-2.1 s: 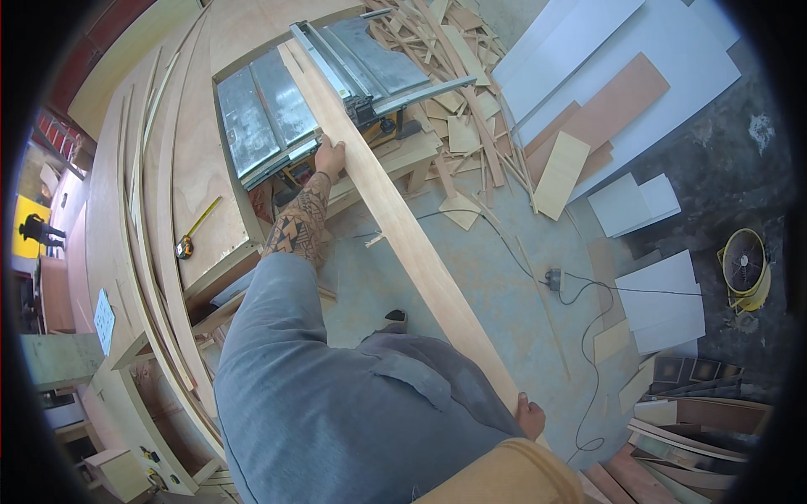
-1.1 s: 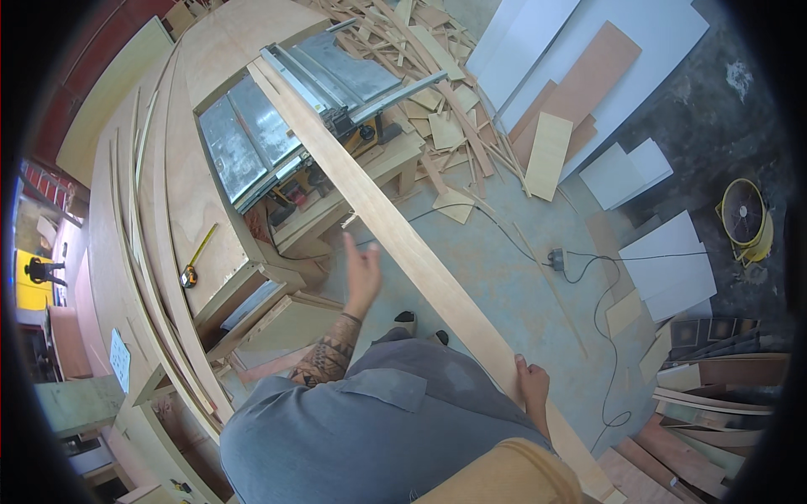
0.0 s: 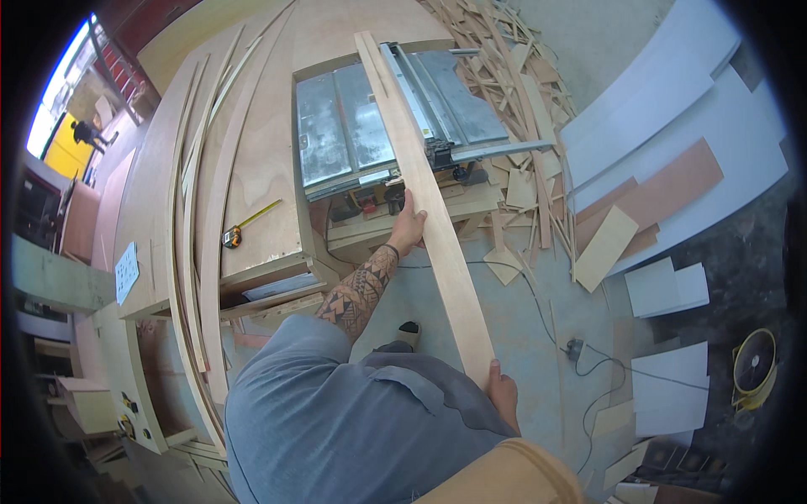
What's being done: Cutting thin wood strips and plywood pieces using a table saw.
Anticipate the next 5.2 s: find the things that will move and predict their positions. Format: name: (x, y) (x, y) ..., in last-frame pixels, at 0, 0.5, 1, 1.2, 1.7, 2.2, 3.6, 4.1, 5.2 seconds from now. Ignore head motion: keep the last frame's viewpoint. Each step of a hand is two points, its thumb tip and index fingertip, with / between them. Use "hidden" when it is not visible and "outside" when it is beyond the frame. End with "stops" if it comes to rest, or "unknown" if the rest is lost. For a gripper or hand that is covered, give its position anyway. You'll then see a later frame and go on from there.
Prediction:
long plywood strip: (435, 220) (420, 192) (435, 208) (436, 211) (437, 219) (430, 198) (418, 176) stops
left hand: (424, 213)/(405, 191) (411, 177)/(383, 160) (453, 278)/(430, 253) (453, 277)/(429, 252) (444, 257)/(419, 234) (421, 194)/(399, 176) (428, 217)/(407, 200) (422, 190)/(402, 174) (433, 234)/(410, 214)
right hand: (493, 363)/(496, 385) (476, 323)/(490, 342) (489, 325)/(495, 340) (514, 380)/(511, 384) (505, 414)/(506, 422) (492, 386)/(494, 403) (466, 298)/(475, 314) (484, 304)/(486, 317) (489, 364)/(492, 382)

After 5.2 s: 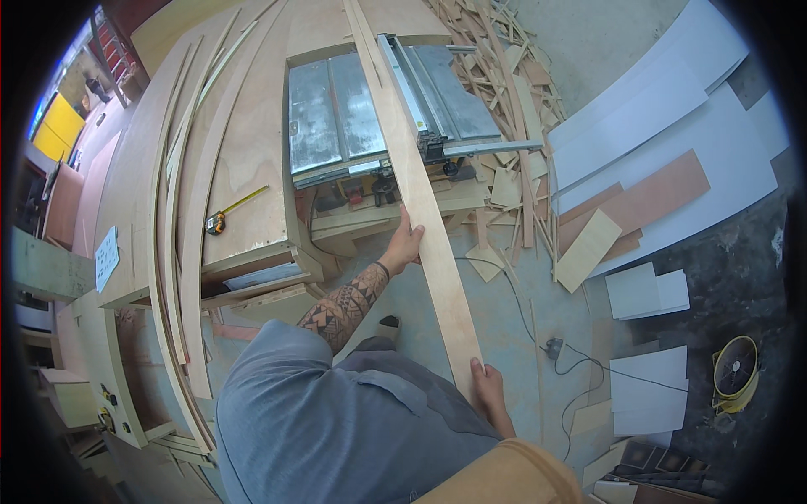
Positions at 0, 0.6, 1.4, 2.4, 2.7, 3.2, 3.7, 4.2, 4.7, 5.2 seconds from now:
long plywood strip: (410, 170) (398, 150) (418, 172) (387, 94) (389, 79) (387, 66) (389, 67) (376, 50) (372, 37) (378, 43)
left hand: (422, 228)/(399, 207) (397, 170)/(382, 154) (425, 271)/(407, 247) (397, 167)/(381, 155) (396, 204)/(380, 179) (396, 211)/(388, 189) (394, 183)/(387, 167) (391, 151)/(384, 138) (385, 133)/(378, 122) (360, 86)/(355, 91)
right hand: (474, 360)/(476, 378) (447, 294)/(449, 313) (457, 339)/(446, 346) (427, 230)/(419, 243) (414, 216)/(408, 229) (399, 190)/(399, 209) (409, 189)/(417, 190) (417, 133)/(425, 122) (417, 125)/(431, 117) (410, 91)/(425, 88)

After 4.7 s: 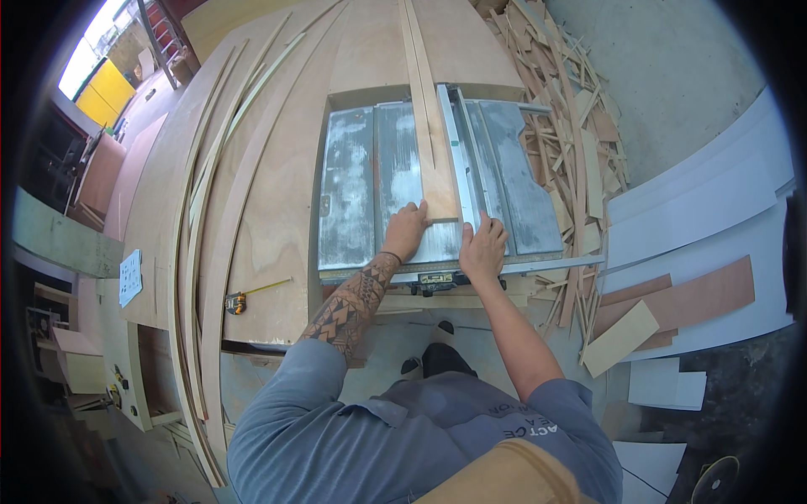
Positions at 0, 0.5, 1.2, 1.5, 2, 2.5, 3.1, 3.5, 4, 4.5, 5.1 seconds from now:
long plywood strip: (426, 91) (433, 95) (425, 120) (428, 124) (425, 113) (420, 119) (422, 110) (422, 106) (422, 97) (423, 78) (432, 95)
narrow plywood offcut strip: hidden hidden hidden hidden hidden hidden hidden hidden (414, 95) (415, 74) (421, 90)
left hand: (429, 222)/(424, 204) (406, 153)/(401, 155) (433, 89)/(406, 76) (433, 83)/(404, 70) (435, 94)/(406, 77) (431, 90)/(407, 79) (430, 79)/(410, 69) (429, 76)/(411, 68) (430, 72)/(410, 64) (431, 71)/(410, 62) (421, 92)/(412, 90)
right hand: (467, 226)/(485, 213) (465, 172)/(484, 166) (459, 162)/(466, 161) (461, 164)/(468, 163) (459, 164)/(467, 164) (457, 164)/(466, 162) (460, 164)/(467, 164) (460, 164)/(467, 163) (461, 167)/(468, 164) stops

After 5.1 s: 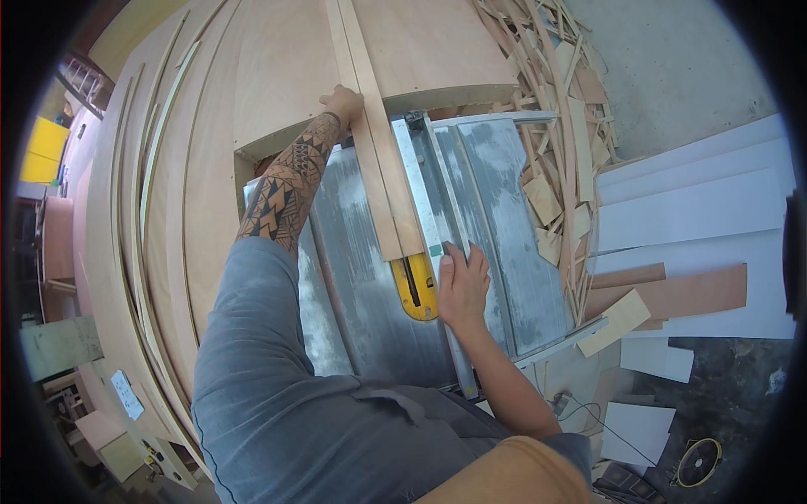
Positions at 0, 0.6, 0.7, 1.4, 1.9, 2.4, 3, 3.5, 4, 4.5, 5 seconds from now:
long plywood strip: (372, 101) (347, 85) (354, 69) (190, 220) (238, 435) outside outside outside stops
narrow plywood offcut strip: (354, 103) (283, 84) stops
left hand: (356, 102)/(342, 97) (371, 99)/(351, 109) (367, 78)/(347, 89) (213, 229)/(213, 251) (318, 476)/(309, 468) outside outside outside outside outside outside/(369, 501)
right hand: (446, 261)/(450, 247) (441, 260)/(445, 244) (441, 261)/(446, 245) (443, 236)/(449, 221) (452, 204)/(451, 192) (462, 386)/(453, 373) (388, 340)/(389, 336) (382, 347)/(380, 340) (422, 359)/(425, 342) (413, 381)/(421, 363) (444, 366)/(446, 349)

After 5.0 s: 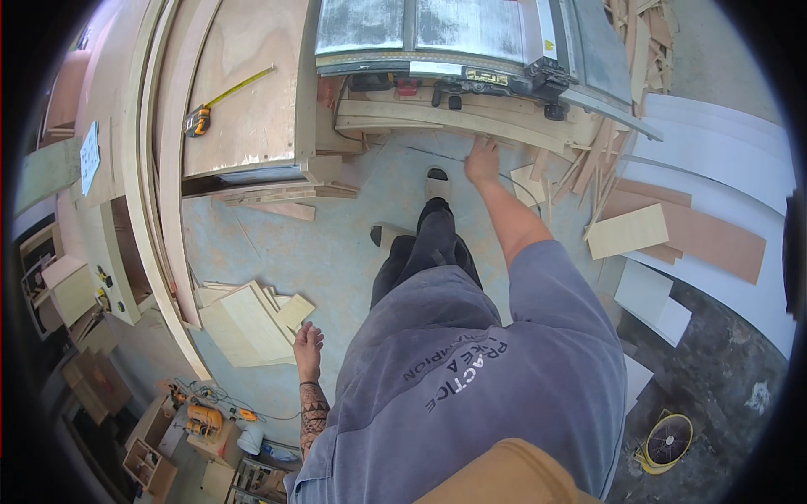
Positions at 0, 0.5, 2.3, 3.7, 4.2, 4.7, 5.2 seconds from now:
short pale wood strip: (467, 123) (452, 130) (480, 199) (505, 117) (505, 104) (513, 83) (513, 60)
left hand: (313, 329)/(312, 323) (349, 324)/(345, 320) (375, 82)/(389, 77) (498, 80)/(492, 60) (502, 74)/(489, 47) (507, 56)/(493, 32) (513, 53)/(505, 49)
right hand: (471, 154)/(480, 135) (496, 136)/(495, 124) (490, 284)/(491, 282) (494, 268)/(488, 273) (495, 267)/(487, 278) (502, 245)/(493, 262) (500, 204)/(500, 215)

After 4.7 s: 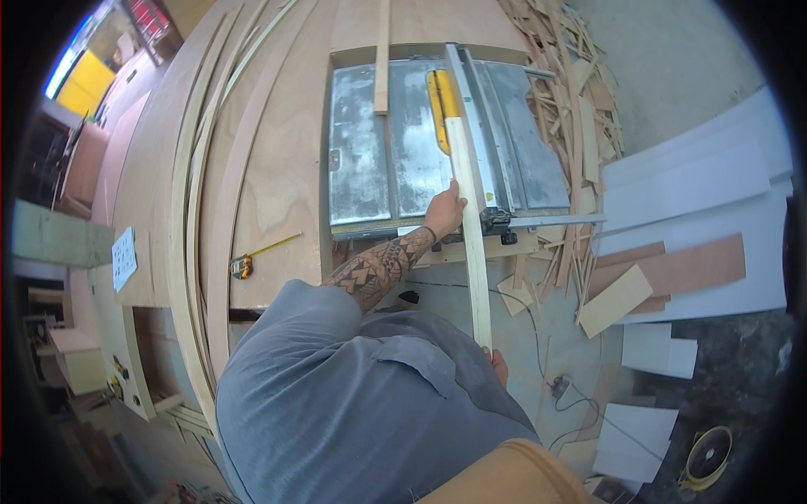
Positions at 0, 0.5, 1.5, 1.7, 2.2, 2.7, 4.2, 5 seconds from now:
short pale wood strip: (472, 220) (468, 200) (466, 179) (470, 183) (463, 190) (451, 169) (448, 148) (447, 133)
left hand: (463, 200)/(450, 180) (467, 194)/(462, 191) (473, 199)/(459, 195) (483, 221)/(473, 217) (465, 200)/(454, 208) (464, 207)/(450, 215) (451, 181)/(443, 187) (443, 146)/(427, 158)
right hand: (486, 348)/(483, 363) (481, 317)/(484, 325) (470, 296)/(470, 304) (460, 290)/(461, 299) (482, 275)/(478, 289) (470, 249)/(471, 262) (459, 225)/(450, 241) (457, 203)/(440, 221)

